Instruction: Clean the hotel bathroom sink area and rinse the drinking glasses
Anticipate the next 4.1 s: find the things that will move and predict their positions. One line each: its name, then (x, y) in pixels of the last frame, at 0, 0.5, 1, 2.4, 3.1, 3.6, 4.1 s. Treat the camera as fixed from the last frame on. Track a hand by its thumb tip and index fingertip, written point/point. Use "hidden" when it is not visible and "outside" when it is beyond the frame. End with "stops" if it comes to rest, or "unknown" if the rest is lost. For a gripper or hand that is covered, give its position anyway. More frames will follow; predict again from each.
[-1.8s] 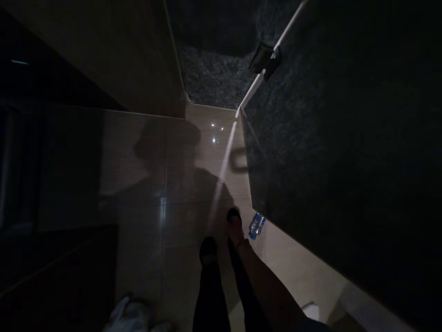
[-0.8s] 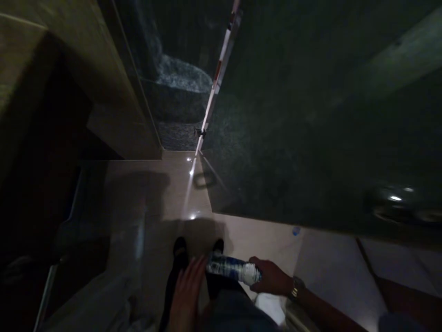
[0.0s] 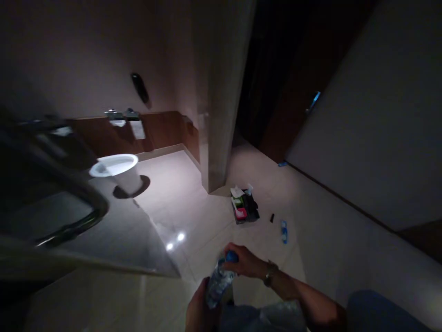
clear plastic water bottle with blue cap: (220, 280) (271, 228) (254, 206) (251, 216) stops
clear plastic water bottle with blue cap: (284, 231) (284, 231) (284, 231) (274, 217) (262, 211) (257, 208) (256, 208)
right hand: (221, 267)/(223, 259) (272, 233)/(272, 228) (259, 206)/(258, 204) (279, 212)/(279, 218) (264, 207)/(267, 210) (254, 203)/(256, 203) (255, 203)/(254, 202)

